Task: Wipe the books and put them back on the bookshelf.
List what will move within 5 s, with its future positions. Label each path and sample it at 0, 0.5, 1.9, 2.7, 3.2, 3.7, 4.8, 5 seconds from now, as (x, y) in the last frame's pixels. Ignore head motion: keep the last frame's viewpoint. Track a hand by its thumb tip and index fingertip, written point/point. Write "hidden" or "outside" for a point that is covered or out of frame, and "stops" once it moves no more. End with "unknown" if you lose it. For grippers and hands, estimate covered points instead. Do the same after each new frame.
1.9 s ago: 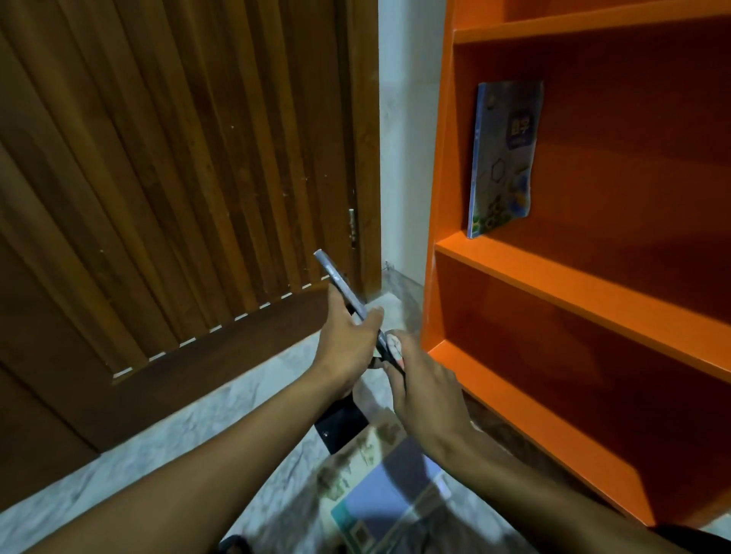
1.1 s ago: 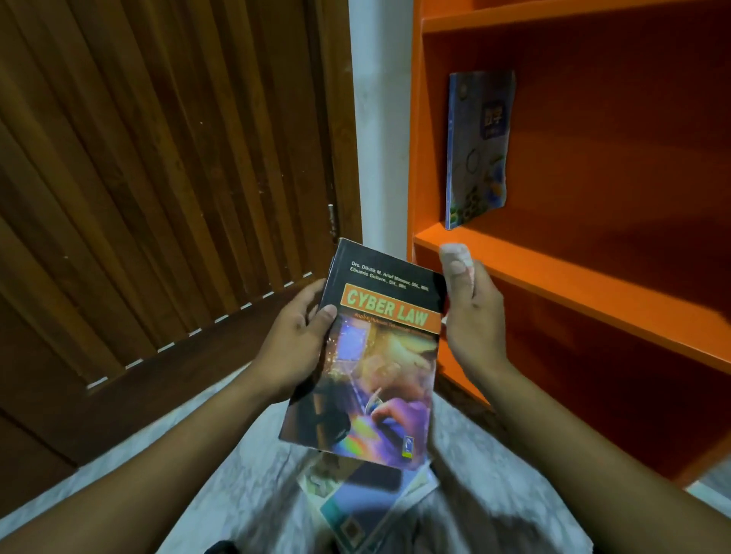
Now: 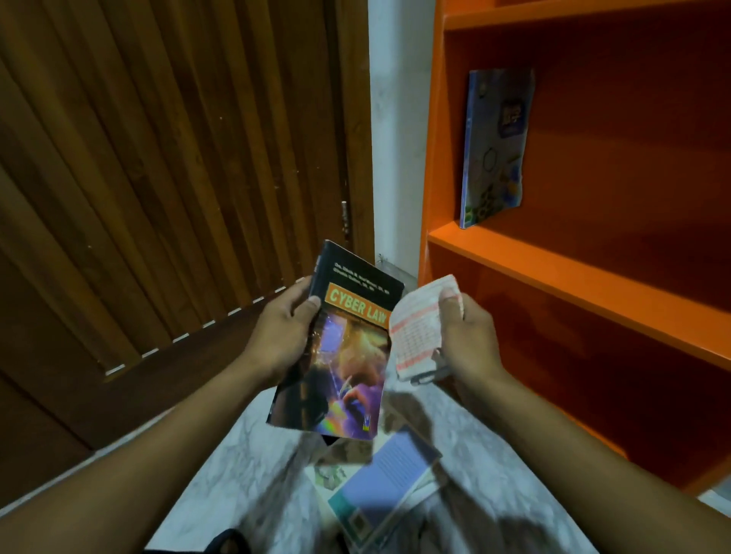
black Cyber Law book: (346, 346) (376, 335) (388, 286) (444, 176) (522, 149) (529, 142) (510, 156) (510, 156)
white cloth with red stripes: (421, 330) (386, 289) (448, 370) (516, 304) (564, 243) (563, 257) (417, 380) (422, 377)
left hand: (315, 293)/(322, 270) (351, 295)/(364, 275) (337, 312)/(346, 290) (397, 218)/(390, 204) (482, 184)/(482, 184) (480, 178)/(476, 169) (365, 461)/(339, 440) (368, 459)/(344, 435)
right hand: (446, 288)/(426, 301) (383, 299)/(370, 288) (430, 299)/(417, 291) (502, 275)/(524, 279) (551, 209)/(583, 216) (560, 218)/(568, 232) (402, 346)/(408, 350) (406, 347)/(414, 351)

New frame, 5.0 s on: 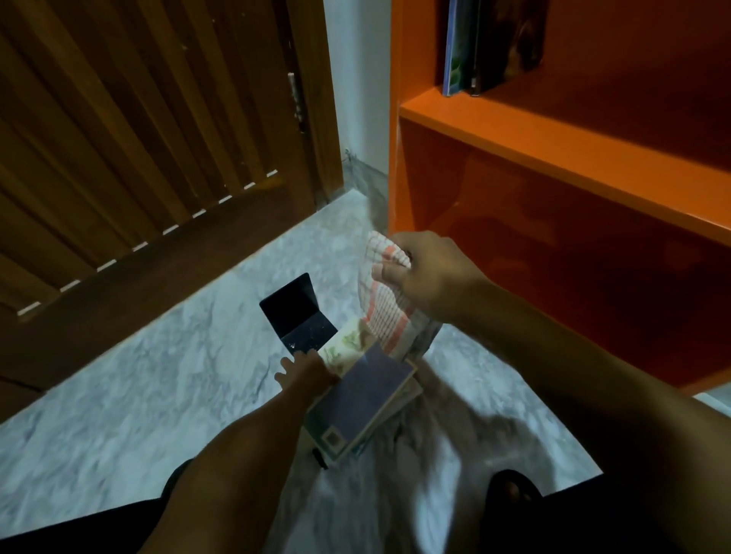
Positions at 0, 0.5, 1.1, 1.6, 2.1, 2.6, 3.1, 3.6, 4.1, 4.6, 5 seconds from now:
white cloth with red stripes: (392, 299) (396, 291) (429, 227) (404, 165) (282, 335) (424, 176) (261, 260) (335, 363) (382, 255) (328, 288) (347, 250)
blue and white kolam hias book: (354, 388) (359, 386) hidden hidden (125, 224) hidden (97, 204) (53, 192) hidden hidden hidden
left hand: (341, 377)/(314, 356) (331, 351)/(327, 343) (255, 245)/(262, 236) (244, 213)/(257, 200) (167, 199)/(173, 191) (269, 243)/(285, 232) (232, 213)/(247, 192) (151, 203)/(155, 182) (220, 230)/(205, 200) (291, 208)/(249, 169) (222, 193)/(192, 157)
right hand: (370, 263)/(382, 267) (378, 252)/(387, 259) (446, 183)/(431, 199) (390, 216)/(358, 182) (319, 333)/(286, 336) (431, 160)/(411, 168) (273, 290)/(253, 258) (348, 303)/(332, 318) (337, 263)/(328, 247) (316, 301)/(303, 256) (358, 227)/(332, 212)

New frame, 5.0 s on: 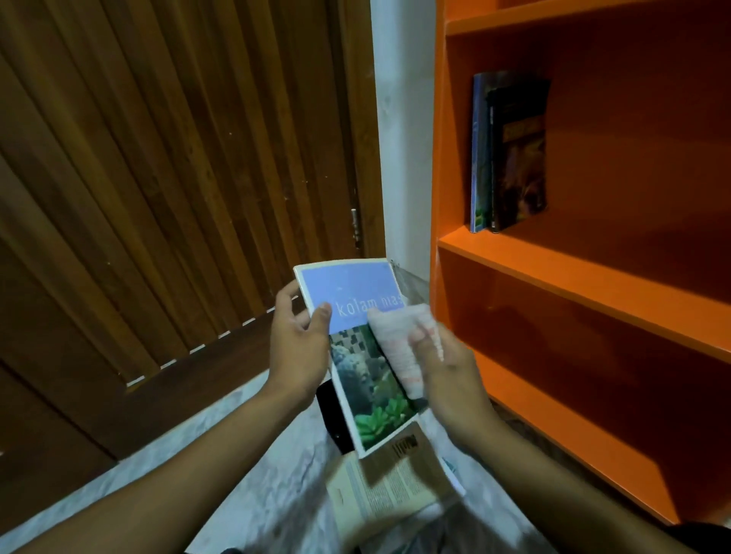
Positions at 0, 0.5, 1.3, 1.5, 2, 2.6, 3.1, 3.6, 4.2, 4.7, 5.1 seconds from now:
white cloth with red stripes: (405, 345) (429, 284) (404, 420) (424, 353) (390, 311) (335, 459) (425, 443) (433, 392) (493, 298) (532, 308) (552, 303)
blue and white kolam hias book: (361, 348) (386, 382) (309, 348) (332, 379) (380, 398) (326, 342) (334, 362) (365, 335) (430, 192) (501, 159) (541, 167)
left hand: (324, 304)/(307, 281) (335, 317)/(338, 286) (251, 302)/(251, 283) (289, 317)/(295, 295) (358, 328)/(370, 300) (269, 299)/(271, 277) (285, 302)/(294, 276) (296, 286)/(302, 258) (388, 235)/(384, 236) (466, 194)/(463, 198) (497, 198)/(496, 201)
right hand: (414, 330)/(396, 319) (429, 305)/(414, 272) (393, 380)/(404, 403) (442, 318)/(428, 326) (371, 340)/(362, 306) (346, 461)/(333, 474) (404, 375)/(398, 369) (423, 320)/(435, 342) (492, 268)/(493, 264) (529, 273)/(544, 273) (551, 265)/(559, 272)

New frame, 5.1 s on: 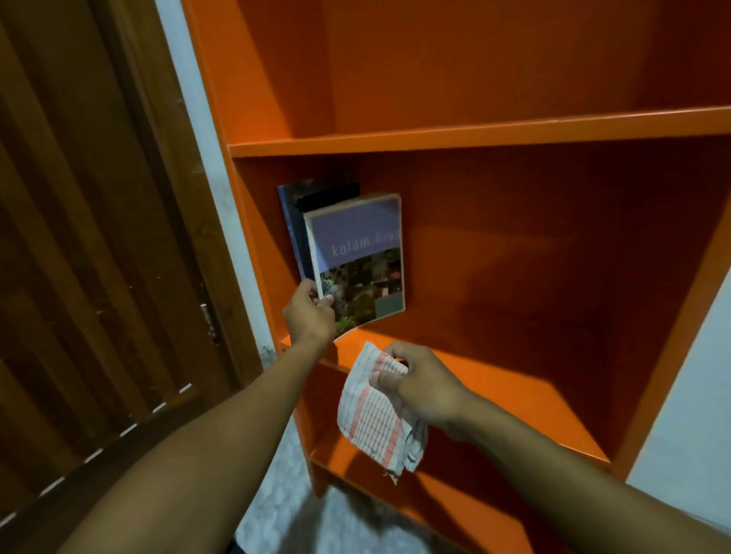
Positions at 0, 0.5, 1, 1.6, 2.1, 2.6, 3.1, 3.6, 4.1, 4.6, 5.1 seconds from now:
white cloth with red stripes: (378, 412) (386, 416) (326, 488) (269, 540) (278, 529) (291, 529) outside (274, 543) (282, 496) (268, 510) (298, 411)
blue and white kolam hias book: (358, 264) (343, 252) (343, 266) stops
left hand: (324, 297)/(323, 301) (322, 292)/(314, 281) (275, 346)/(265, 336) outside outside outside outside outside/(127, 532) outside/(140, 504) (91, 519)/(128, 493) (137, 538)/(165, 510)
right hand: (370, 371)/(380, 375) (380, 373)/(388, 378) (317, 441)/(327, 442) (262, 495)/(264, 495) (266, 490)/(267, 483) (277, 489)/(279, 487) (300, 515)/(299, 517) (242, 503)/(222, 507) (246, 481)/(226, 461) (237, 491)/(216, 477) (291, 409)/(287, 388)

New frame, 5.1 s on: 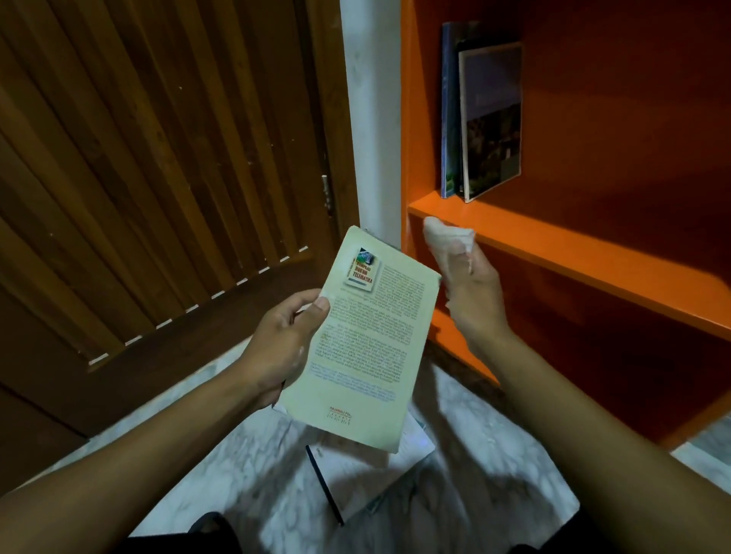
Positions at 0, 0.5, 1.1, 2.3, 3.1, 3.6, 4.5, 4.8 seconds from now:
white cloth with red stripes: (449, 243) (346, 320) (418, 303) (330, 406) (408, 310) (359, 311) (372, 271) (336, 340)
pale green Kompilasi Hukum Telematika book: (364, 339) (314, 293) (312, 323) (284, 279) (348, 304) (332, 289) (346, 325) (278, 293)
left hand: (324, 303)/(338, 294) (277, 271)/(290, 265) (282, 293)/(293, 287) (248, 264)/(257, 253) (325, 282)/(311, 240) (318, 269)/(313, 258) (304, 267)/(319, 269) (234, 249)/(252, 252)
right hand: (449, 235)/(436, 226) (358, 348)/(339, 328) (438, 271)/(413, 276) (333, 378)/(332, 401) (360, 318)/(367, 293) (327, 349)/(344, 286) (364, 299)/(347, 275) (346, 350)/(325, 352)

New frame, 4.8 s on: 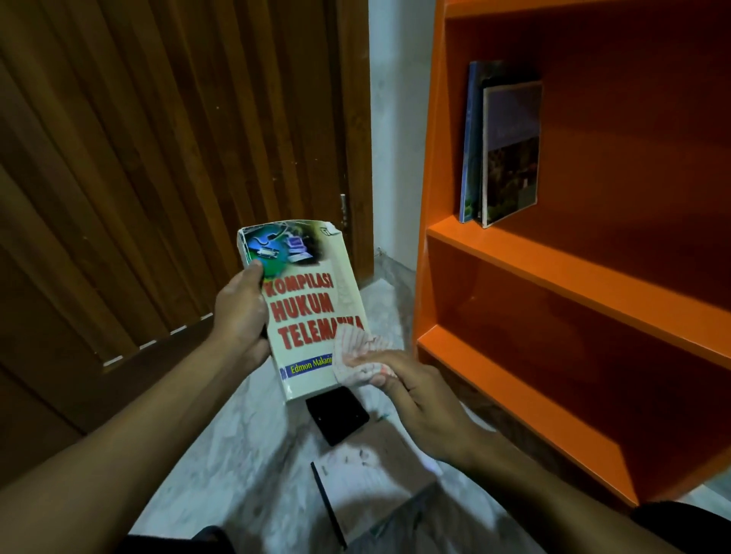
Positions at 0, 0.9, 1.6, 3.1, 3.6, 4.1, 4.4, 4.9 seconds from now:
white cloth with red stripes: (360, 355) (369, 316) (382, 423) (595, 262) (607, 250) (586, 270) (540, 290) (422, 364)
pale green Kompilasi Hukum Telematika book: (306, 306) (374, 352) (319, 311) (525, 151) (536, 152) stops
left hand: (265, 262)/(280, 265) (337, 298)/(350, 298) (274, 261)/(282, 254) (492, 178)/(483, 173) (500, 186)/(489, 178) (499, 190)/(484, 173) (475, 205)/(468, 199) (351, 401)/(341, 390)
right hand: (371, 365)/(348, 366) (364, 335)/(352, 312) (371, 362)/(371, 367) (585, 219)/(592, 239) (606, 205)/(606, 223) (582, 228)/(588, 244) (532, 252)/(547, 268) (413, 327)/(421, 341)

